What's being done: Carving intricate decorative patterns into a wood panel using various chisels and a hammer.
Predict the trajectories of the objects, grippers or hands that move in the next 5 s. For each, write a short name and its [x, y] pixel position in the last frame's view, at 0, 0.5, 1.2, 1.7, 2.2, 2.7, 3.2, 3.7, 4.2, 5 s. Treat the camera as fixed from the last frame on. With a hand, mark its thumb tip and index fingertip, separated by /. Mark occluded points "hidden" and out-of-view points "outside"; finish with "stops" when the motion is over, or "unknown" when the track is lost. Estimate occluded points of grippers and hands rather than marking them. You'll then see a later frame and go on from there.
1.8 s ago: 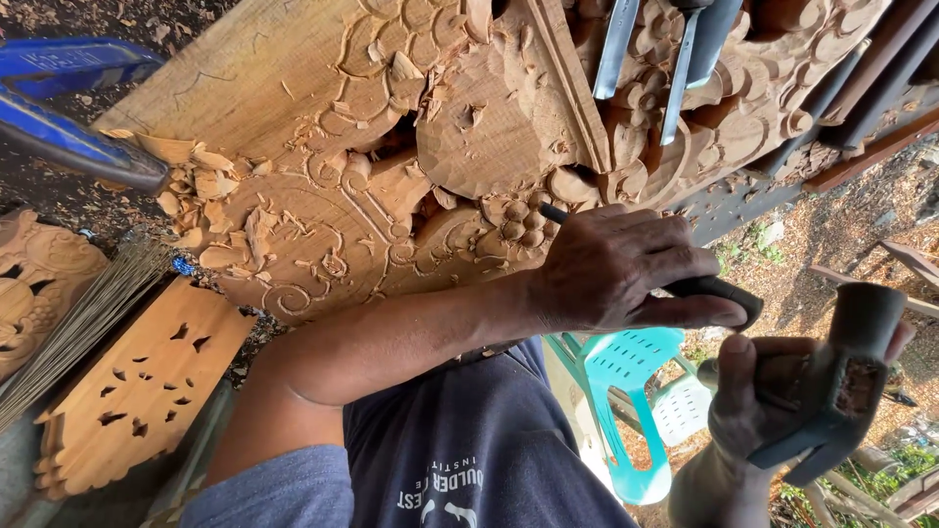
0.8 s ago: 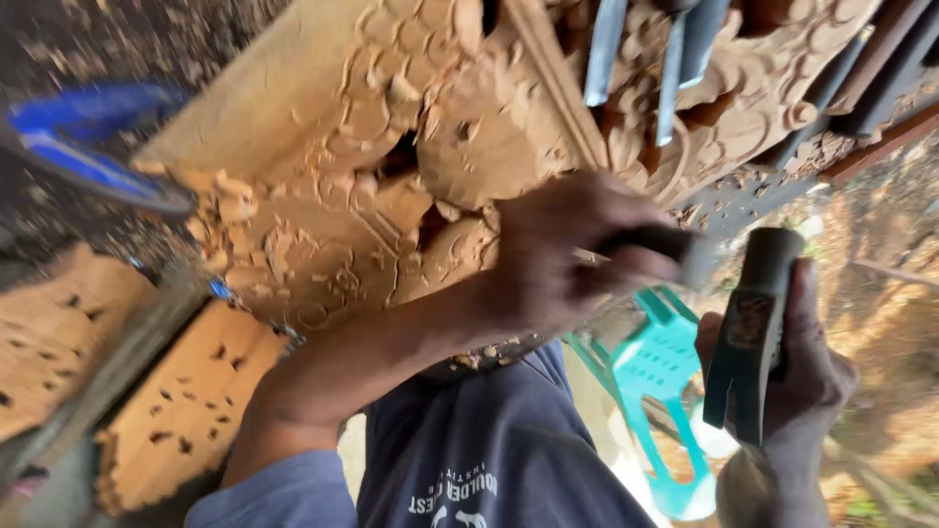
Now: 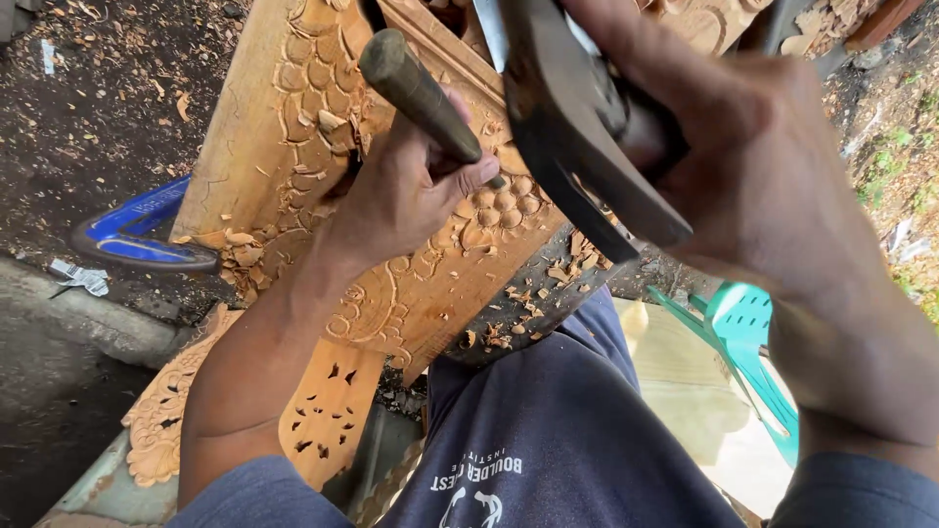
dark-handled carving chisel: [436, 114] [453, 116] [474, 207] [463, 180] [452, 152] [441, 122] [529, 162] [486, 275] [276, 192] [547, 329]
claw hammer with brown handle: [616, 125] [588, 129] [543, 136] [427, 137] [390, 153] [651, 158] [654, 126] [727, 216] [533, 392] [642, 404]
left hand: [491, 166]/[468, 132] [501, 170]/[478, 145] [504, 238]/[489, 208] [484, 198]/[479, 174] [511, 260]/[512, 228] [497, 167]/[480, 143] [528, 177]/[532, 157] [498, 316]/[492, 294] [363, 206]/[310, 182] [582, 390]/[552, 360]

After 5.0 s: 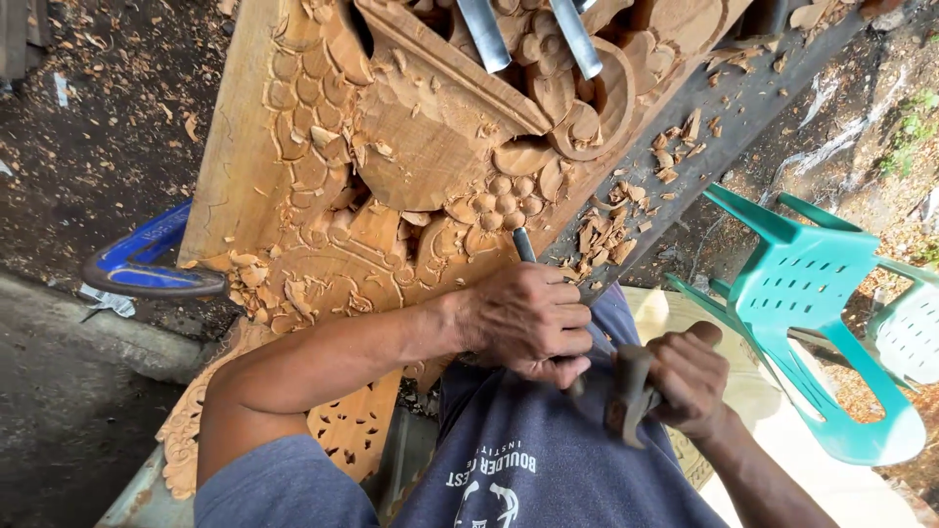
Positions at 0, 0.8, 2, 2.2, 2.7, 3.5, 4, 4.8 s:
dark-handled carving chisel: [547, 312] [539, 348] [610, 233] [605, 225] [596, 208] [439, 155] [444, 147] hidden
claw hammer with brown handle: [650, 384] [674, 367] [860, 332] outside [849, 252] [591, 159] [559, 166] [489, 182]
left hand: [586, 371]/[554, 342] [590, 364]/[565, 288] [690, 264]/[653, 243] [667, 244]/[656, 235] [638, 202]/[642, 209] [497, 182]/[472, 158] [502, 182]/[490, 167] [521, 241]/[521, 229]
right hand: [616, 357]/[642, 356] [634, 339]/[687, 335] [779, 310]/[930, 265] [838, 302]/outside [745, 238]/[824, 169] [567, 170]/[547, 45] unknown

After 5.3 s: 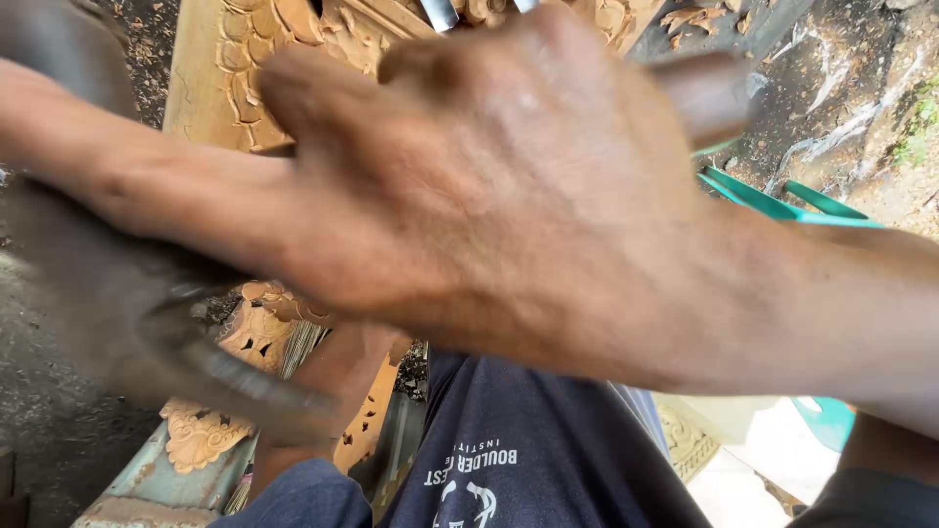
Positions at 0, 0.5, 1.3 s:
claw hammer with brown handle: [249, 220] [516, 147] [627, 166]
left hand: [486, 250]/[487, 227] [480, 172]/[485, 155] [502, 201]/[495, 189]
right hand: [395, 210]/[277, 128] [492, 116]/outside [633, 160]/[539, 39]

